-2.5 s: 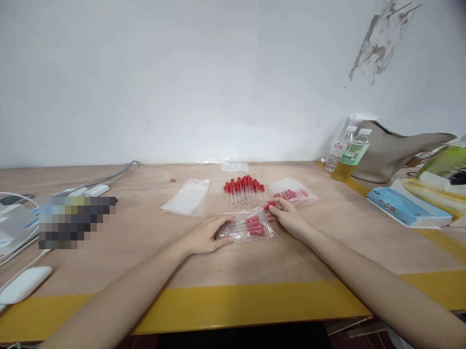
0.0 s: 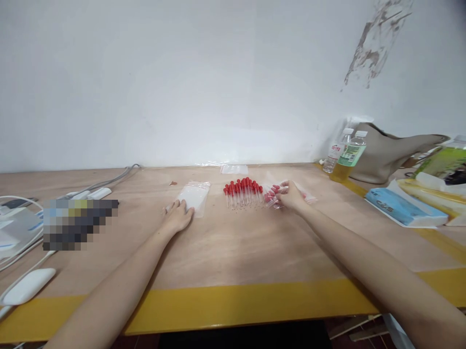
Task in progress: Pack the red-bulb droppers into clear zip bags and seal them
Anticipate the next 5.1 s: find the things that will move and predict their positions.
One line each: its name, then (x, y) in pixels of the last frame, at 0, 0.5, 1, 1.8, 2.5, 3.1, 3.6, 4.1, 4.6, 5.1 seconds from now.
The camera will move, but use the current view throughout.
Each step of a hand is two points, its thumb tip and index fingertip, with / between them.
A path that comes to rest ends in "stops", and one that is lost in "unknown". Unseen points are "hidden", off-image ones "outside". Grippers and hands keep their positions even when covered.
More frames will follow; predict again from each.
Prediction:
clear zip bag: (266, 203) (274, 193) stops
clear zip bag: (191, 198) (193, 198) (247, 229) (247, 228) (247, 227) (246, 225) (247, 224) (247, 226) (246, 229) (246, 229)
red-bulb dropper: (265, 197) (265, 197) (262, 194) (283, 203) (259, 224) (251, 228) (252, 234) (247, 236) stops
left hand: (193, 207)/(187, 204) (196, 203)/(198, 197) (229, 252)/(239, 232) (231, 240)/(239, 227) (232, 239)/(239, 223) (232, 238)/(239, 223) (233, 241)/(239, 222) (232, 241)/(240, 226) (231, 239)/(231, 238) (230, 241)/(230, 237)

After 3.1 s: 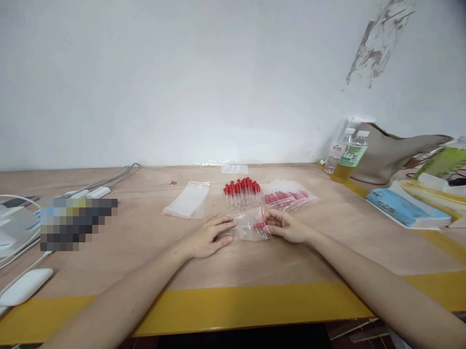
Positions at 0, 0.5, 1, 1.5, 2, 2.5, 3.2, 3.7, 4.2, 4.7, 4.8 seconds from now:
red-bulb dropper: (251, 229) (252, 235) (246, 237) (246, 237) (246, 237) (246, 237) hidden hidden hidden hidden hidden
red-bulb dropper: hidden hidden hidden (257, 191) (260, 187) (277, 209) (251, 228) stops
red-bulb dropper: hidden hidden hidden hidden hidden hidden hidden hidden (262, 189) (271, 211) (267, 218)
left hand: (231, 239)/(239, 224) (232, 242)/(239, 222) (232, 242)/(239, 227) (230, 240)/(230, 238) (229, 242)/(230, 238) (231, 242)/(237, 227) (233, 240)/(239, 222) (232, 242)/(238, 227) (232, 243)/(238, 227) (232, 242)/(236, 215) (232, 243)/(236, 217)
right hand: (265, 230)/(264, 226) (268, 230)/(261, 236) (272, 225)/(265, 223) (254, 187)/(257, 184) (259, 176)/(261, 175) (281, 199)/(287, 199) (265, 222)/(266, 228) (265, 195)/(264, 193) (260, 189)/(262, 181) (274, 209)/(281, 203) (274, 211)/(279, 207)

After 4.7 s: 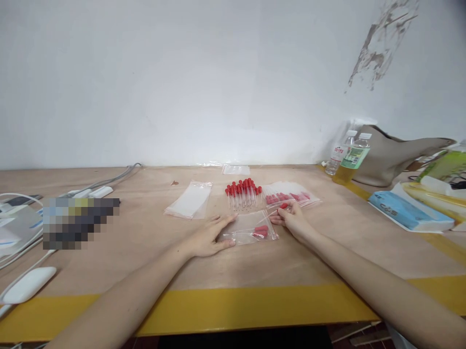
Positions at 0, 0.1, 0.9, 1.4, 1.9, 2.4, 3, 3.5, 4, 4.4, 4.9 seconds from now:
red-bulb dropper: (273, 212) (269, 219) (249, 228) hidden hidden hidden hidden hidden hidden hidden hidden
red-bulb dropper: hidden hidden hidden (261, 197) (265, 190) (274, 207) (249, 223) hidden hidden hidden hidden
red-bulb dropper: hidden hidden hidden hidden hidden hidden hidden hidden (259, 193) (280, 207) (269, 212)
left hand: (234, 242)/(238, 216) (234, 243)/(238, 217) (234, 243)/(238, 218) (234, 244)/(240, 225) (233, 245)/(239, 226) (234, 244)/(240, 224) stops
right hand: (276, 210)/(282, 204) (276, 212)/(281, 208) (265, 229)/(262, 220) (267, 196)/(266, 193) (259, 192)/(264, 183) (274, 203)/(283, 197) (259, 218)/(257, 217) (266, 199)/(265, 195) (254, 193)/(252, 187) (279, 202)/(286, 193) (274, 205)/(281, 205)

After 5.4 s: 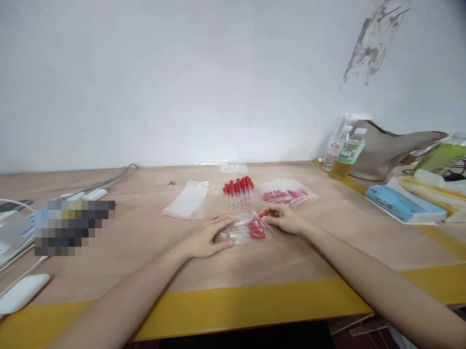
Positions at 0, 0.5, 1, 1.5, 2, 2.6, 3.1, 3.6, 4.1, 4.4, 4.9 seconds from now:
clear zip bag: (245, 228) (245, 228) (246, 227) (248, 228) (247, 232) (276, 193) (272, 195) stops
clear zip bag: (187, 200) (187, 200) (187, 200) (187, 200) (187, 200) (192, 197) (192, 199) (218, 213) (213, 220) (218, 227) (233, 226)
red-bulb dropper: hidden hidden hidden hidden hidden hidden hidden hidden (250, 186) (247, 185) (272, 208)
left hand: (233, 243)/(238, 219) (233, 244)/(237, 219) (233, 243)/(237, 219) (233, 245)/(238, 222) (233, 245)/(240, 221) (194, 205)/(186, 196) (186, 204)/(188, 209) (224, 224)/(228, 222) (228, 237)/(219, 230) (213, 249)/(226, 233) (243, 240)/(246, 222)
right hand: (263, 219)/(262, 217) (262, 221)/(257, 219) (258, 214)/(257, 215) (255, 216)/(258, 217) (259, 223)/(257, 221) (281, 190)/(285, 187) (286, 195)/(289, 194) (282, 198)/(279, 197) (246, 177)/(246, 180) (244, 174)/(244, 177) (279, 188)/(283, 192)

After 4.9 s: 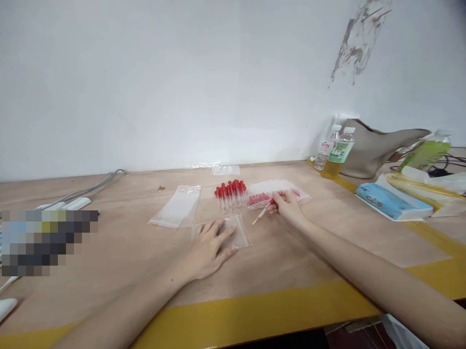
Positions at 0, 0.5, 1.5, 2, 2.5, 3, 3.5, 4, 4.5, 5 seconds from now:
clear zip bag: (222, 234) (228, 234) (239, 240) (236, 239) (239, 237) stops
red-bulb dropper: (264, 211) (258, 216) (253, 237) (246, 241) stops
red-bulb dropper: hidden hidden hidden hidden hidden hidden (241, 190) (282, 203) (268, 221) (257, 229)
left hand: (235, 246)/(238, 227) (230, 244)/(233, 226) (230, 252)/(238, 233) (233, 251)/(240, 232) (227, 245)/(236, 234) (224, 243)/(232, 244) (225, 252)/(237, 244) (226, 249)/(238, 242) (228, 248)/(239, 241) (229, 250)/(237, 228)
right hand: (271, 190)/(276, 194) (267, 200)/(272, 205) (266, 233)/(264, 229) (257, 230)/(260, 241) (260, 228)/(266, 232) (258, 199)/(260, 200) (238, 183)/(239, 184) (284, 188)/(290, 190) (278, 201)/(283, 204) (268, 224)/(271, 220)

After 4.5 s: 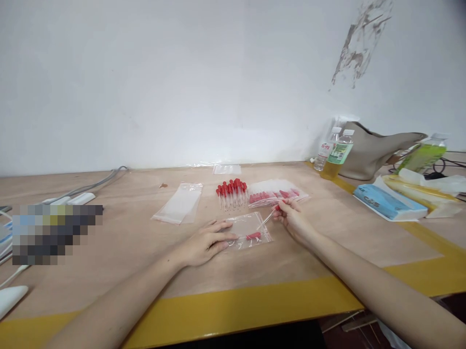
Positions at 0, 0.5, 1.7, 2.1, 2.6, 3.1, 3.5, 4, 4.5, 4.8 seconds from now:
red-bulb dropper: (268, 218) (257, 226) (241, 234) (241, 234) (241, 234) hidden hidden hidden hidden hidden
red-bulb dropper: hidden hidden (247, 191) (248, 190) (272, 209) (262, 217) (247, 230) (241, 232) stops
red-bulb dropper: hidden hidden hidden hidden hidden hidden hidden hidden (246, 191) (278, 199)
left hand: (228, 244)/(239, 238) (230, 245)/(238, 225) (229, 246)/(234, 238) (228, 246)/(232, 238) (229, 246)/(235, 237) (230, 246)/(236, 232) (230, 245)/(236, 224) (229, 246)/(235, 233) stops
right hand: (278, 200)/(282, 203) (268, 221)/(271, 218) (247, 185)/(246, 184) (244, 183)/(245, 183) (277, 197)/(284, 197) (274, 206)/(280, 206) (258, 227)/(256, 227) (255, 189)/(254, 193) (249, 180)/(248, 182) (281, 185)/(286, 183)

